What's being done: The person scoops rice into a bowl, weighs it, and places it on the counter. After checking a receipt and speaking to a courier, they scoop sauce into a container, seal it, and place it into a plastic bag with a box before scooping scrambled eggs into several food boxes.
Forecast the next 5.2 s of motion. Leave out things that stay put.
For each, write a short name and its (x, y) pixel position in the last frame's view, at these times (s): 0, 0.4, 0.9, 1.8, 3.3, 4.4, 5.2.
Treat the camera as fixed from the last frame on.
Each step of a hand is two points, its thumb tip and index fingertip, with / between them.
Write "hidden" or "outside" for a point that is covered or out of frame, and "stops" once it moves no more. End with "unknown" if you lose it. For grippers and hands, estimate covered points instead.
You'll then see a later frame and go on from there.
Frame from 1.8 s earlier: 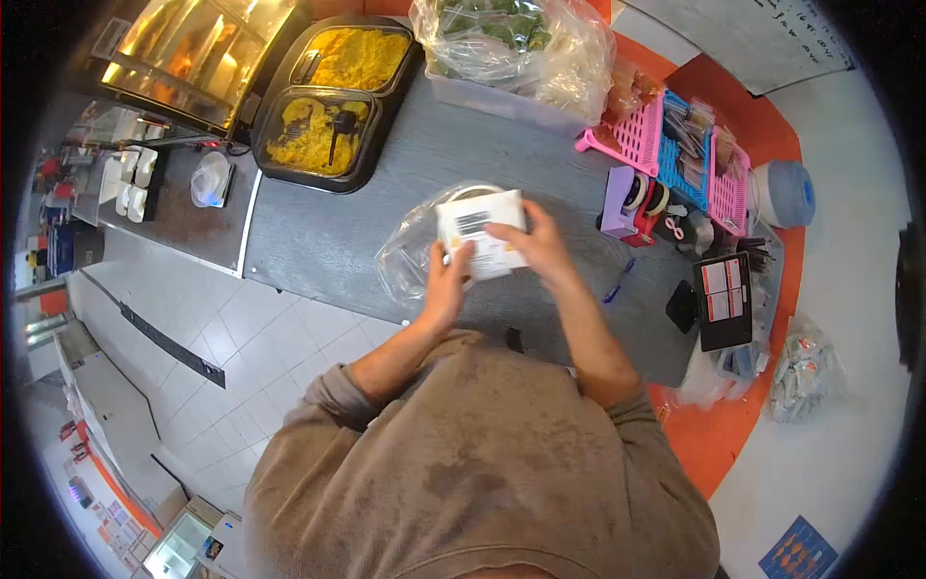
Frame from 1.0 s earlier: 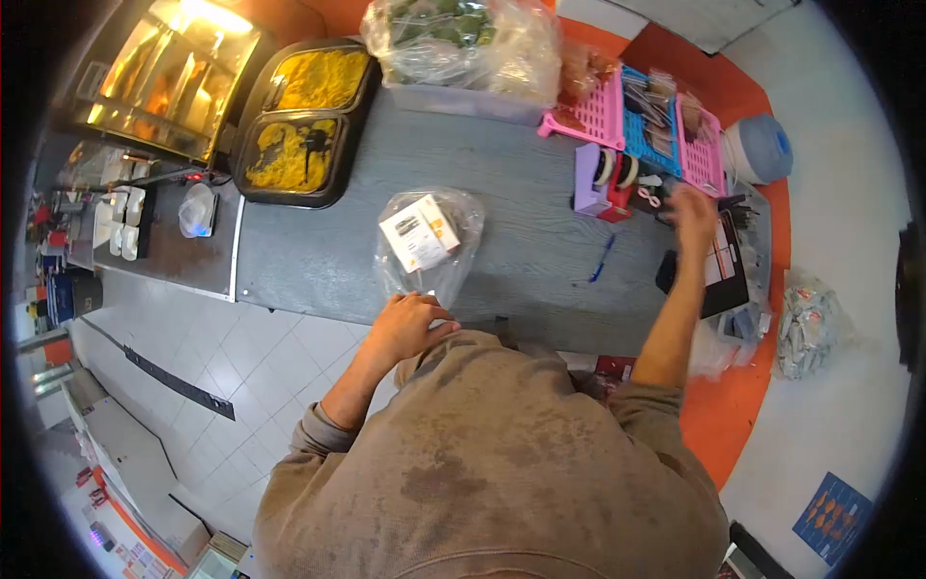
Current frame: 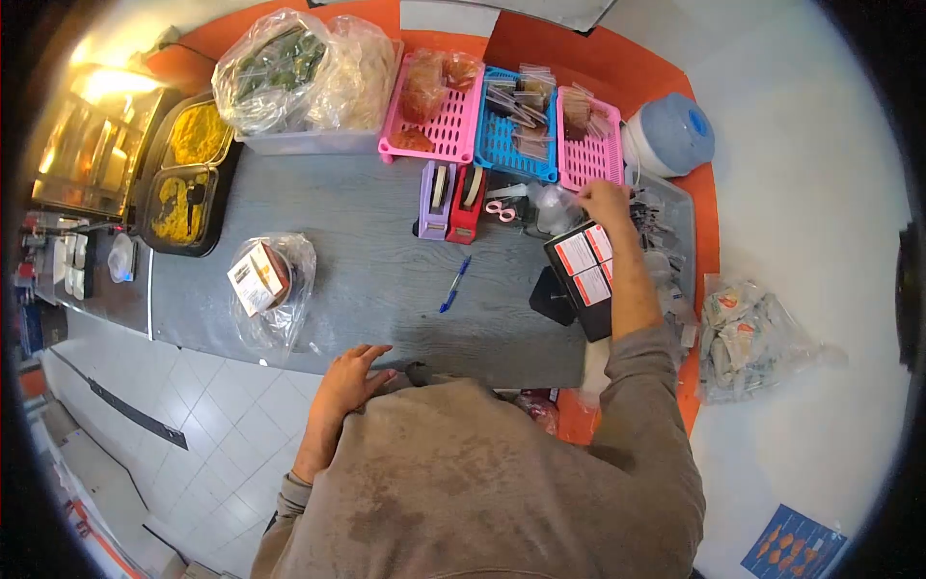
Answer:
white labelled food box: (258, 278) (258, 278) (258, 278) (226, 286) (262, 298) (373, 342) (365, 341)
clear plastic carrier bag: (276, 292) (276, 292) (276, 289) (256, 277) (267, 295) (326, 305) (343, 328)
round sauce container: (279, 271) (279, 271) (279, 271) hidden hidden (334, 310) hidden
crumpled clear plastic wrapper: (551, 208) (468, 193) hidden hidden hidden hidden hidden
left hand: (393, 373)/(387, 350) (250, 332)/(225, 354) (229, 343)/(232, 348) (177, 316)/(181, 328) (264, 299)/(243, 266) (333, 302)/(333, 287) (351, 334)/(336, 314)
right hand: (576, 210)/(582, 207) (458, 214)/(467, 206) (247, 355)/(266, 331) (267, 239)/(281, 229) (222, 324)/(210, 307) (563, 324)/(599, 314) (510, 189)/(509, 188)

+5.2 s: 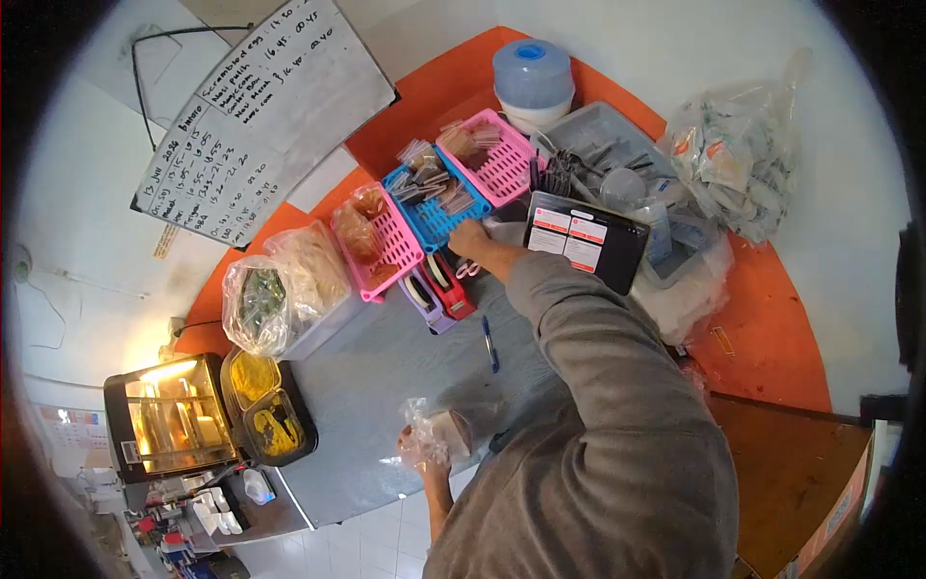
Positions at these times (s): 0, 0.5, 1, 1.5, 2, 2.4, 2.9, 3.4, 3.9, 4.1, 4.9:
white labelled food box: (449, 433) (450, 437) (454, 431) (447, 432) (440, 423) (441, 424) (438, 428) (448, 427) (449, 414) (483, 406) (510, 370)
clear plastic carrier bag: (437, 434) (434, 438) (445, 432) (439, 424) (423, 422) (424, 424) (422, 429) (447, 424) (434, 414) (464, 402) (504, 373)
blue pen: (489, 343) (489, 343) (489, 343) (489, 343) (489, 343) (489, 343) (489, 343) (489, 343) (485, 333) (504, 312) (460, 302)
left hand: (434, 434)/(413, 428) (439, 446)/(444, 442) (440, 444)/(439, 438) (428, 441)/(430, 434) (431, 431)/(438, 427) (434, 433)/(442, 427) (432, 436)/(441, 427) (442, 447)/(435, 435) (436, 426)/(430, 414) (472, 416)/(465, 405) (406, 492)/(410, 483)
right hand: (463, 247)/(463, 246) (469, 244)/(472, 242) (446, 318)/(448, 324) (441, 432)/(440, 423) (446, 437)/(441, 432) (452, 431)/(453, 412) (447, 432)/(446, 417) (446, 411)/(446, 407) (485, 356)/(500, 342) (504, 332)/(513, 330) (463, 371)/(471, 363)

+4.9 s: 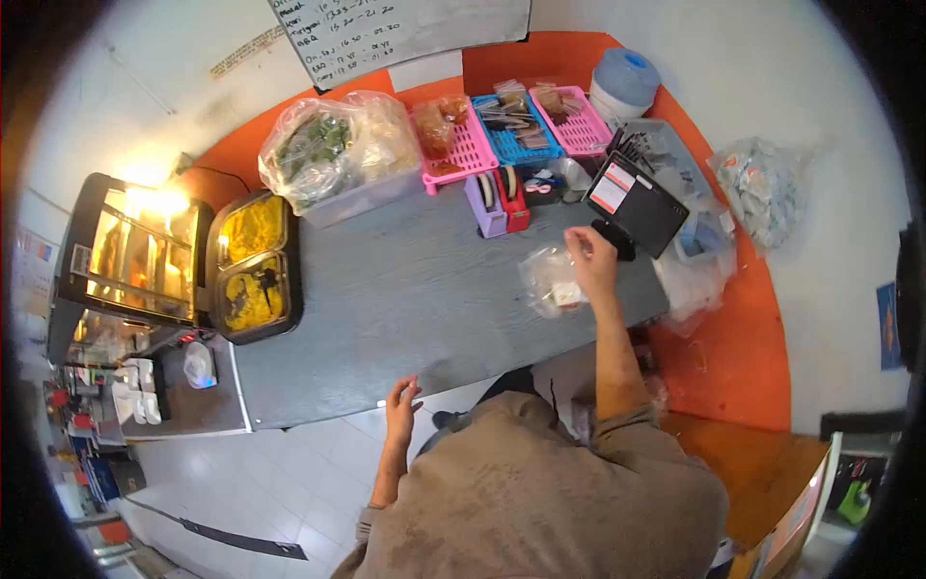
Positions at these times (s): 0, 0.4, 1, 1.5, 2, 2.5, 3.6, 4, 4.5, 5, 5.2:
blue pen: (543, 200) (535, 173) hidden hidden hidden hidden hidden hidden hidden hidden hidden
zip packet of brown sauce: hidden hidden (543, 90) (538, 89) (453, 163) (433, 170) (324, 292) (204, 448) (152, 408) (159, 410) (159, 410)
zip packets of brown sauce: hidden hidden (541, 86) (534, 85) (427, 170) (416, 172) (288, 295) (192, 479) (187, 511) (137, 467) (120, 435)
left hand: (413, 385)/(415, 379) (363, 381)/(370, 378) (352, 340)/(357, 344) (367, 290)/(371, 291) (390, 153)/(440, 145) (428, 170)/(430, 163) (282, 297)/(291, 286) (185, 479)/(186, 471) (184, 516)/(183, 508) (135, 469)/(137, 468) (117, 442)/(118, 437)
right hand: (567, 232)/(570, 231) (544, 169)/(547, 165) (522, 119)/(521, 114) (545, 85)/(545, 83) (435, 122)/(433, 126) (464, 127)/(460, 130) (306, 270)/(315, 275) (171, 451)/(172, 450) (139, 410)/(141, 410) (114, 415)/(111, 401) (116, 428)/(117, 425)

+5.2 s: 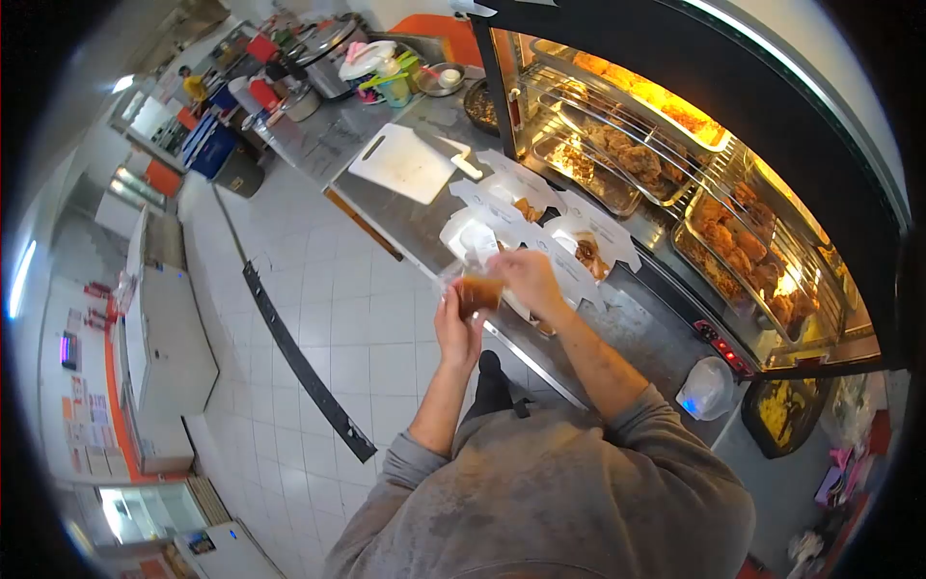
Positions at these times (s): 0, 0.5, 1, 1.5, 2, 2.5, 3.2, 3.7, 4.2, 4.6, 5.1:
zip packet of brown sauce: (549, 310) (549, 310) (575, 348) (707, 507) (777, 505) (817, 488) stops
open chicken and rice box with order slip: (470, 236) (470, 236) (510, 283) (678, 451) (769, 481) (813, 462) stops
open chicken and rice box: (532, 313) (532, 313) (570, 334) (716, 500) (780, 503) (821, 486) stops
left hand: (450, 288)/(462, 281) (449, 215)/(447, 215) (481, 256)/(479, 261) (669, 427)/(661, 429) (768, 482)/(764, 474) (782, 489)/(786, 479) (678, 530)/(674, 529) (639, 559)/(637, 554) (664, 566)/(660, 562) outside unknown
right hand: (489, 275)/(487, 265) (605, 267)/(622, 273) (594, 369)/(588, 374) (722, 525)/(712, 524) (778, 518)/(779, 523) (797, 505)/(798, 511) (544, 536)/(540, 535) outside unknown

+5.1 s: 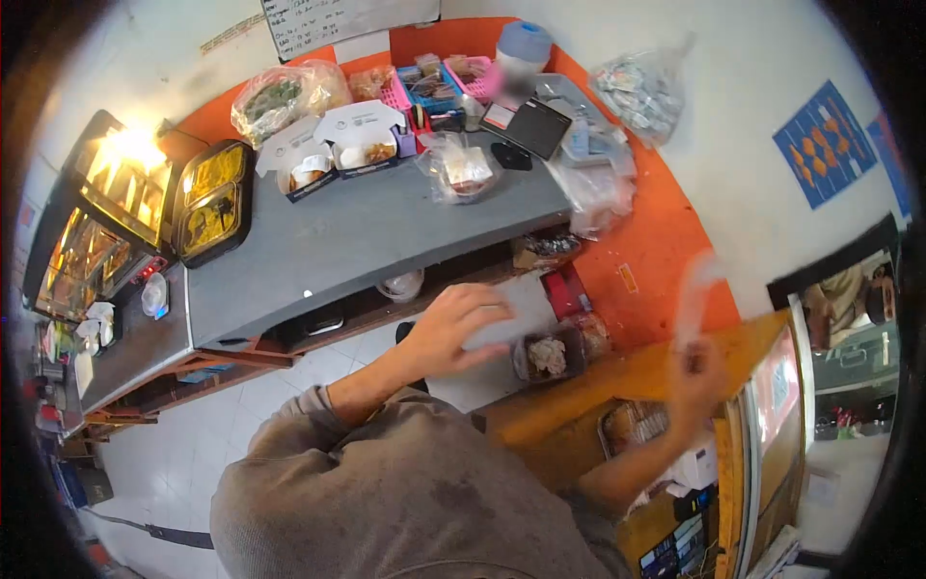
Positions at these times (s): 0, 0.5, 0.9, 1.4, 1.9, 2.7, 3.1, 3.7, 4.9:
white labelled food box: (466, 168) (466, 168) (466, 168) (466, 168) (466, 168) (466, 168) (466, 168) (466, 168) (743, 239)
clear plastic carrier bag: (460, 168) (460, 168) (460, 168) (460, 168) (460, 168) (460, 168) (460, 168) (460, 168) (738, 241)
long paper receipt: (694, 307) (328, 142) (316, 133) (391, 106) (404, 116) (335, 143) (343, 133) (476, 134) hidden
left hand: (501, 346)/(509, 314) (332, 165)/(339, 161) (318, 168)/(321, 163) (391, 132)/(393, 131) (409, 147)/(410, 146) (323, 165)/(337, 156) (328, 145)/(343, 141) (465, 134)/(469, 138) (675, 166)/(694, 199)
right hand: (682, 349)/(688, 348) (433, 90)/(432, 94) (421, 126)/(422, 131) (442, 150)/(446, 152) (398, 105)/(397, 108) (431, 147)/(437, 146) (403, 98)/(404, 107) (507, 172)/(507, 184) (754, 281)/(734, 257)

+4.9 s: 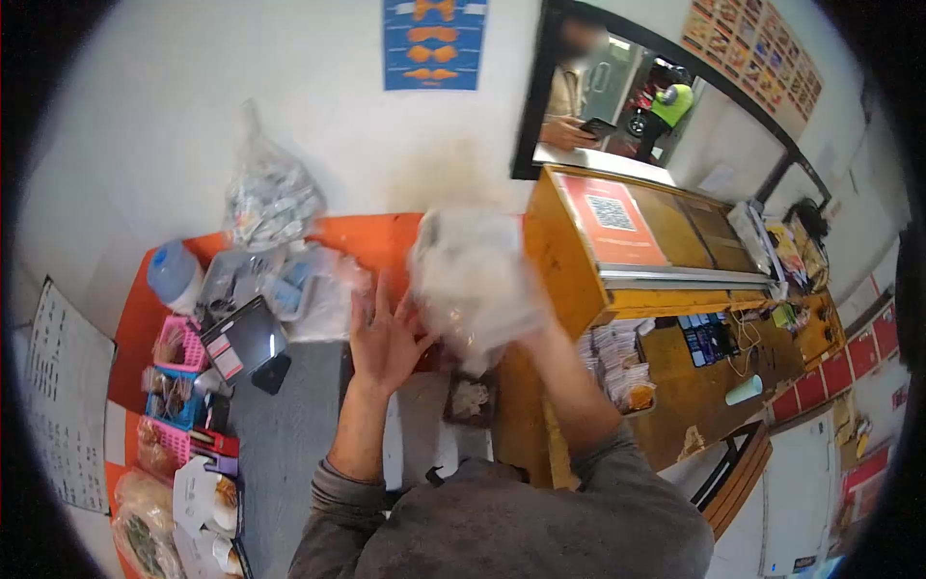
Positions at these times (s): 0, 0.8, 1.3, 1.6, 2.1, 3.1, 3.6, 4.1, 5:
open chicken and rice box: hidden hidden hidden hidden hidden hidden outside (289, 565) (249, 552)
left hand: (356, 294)/(398, 275) outside unknown
right hand: (517, 256)/(478, 256) (622, 209)/(625, 193) outside unknown

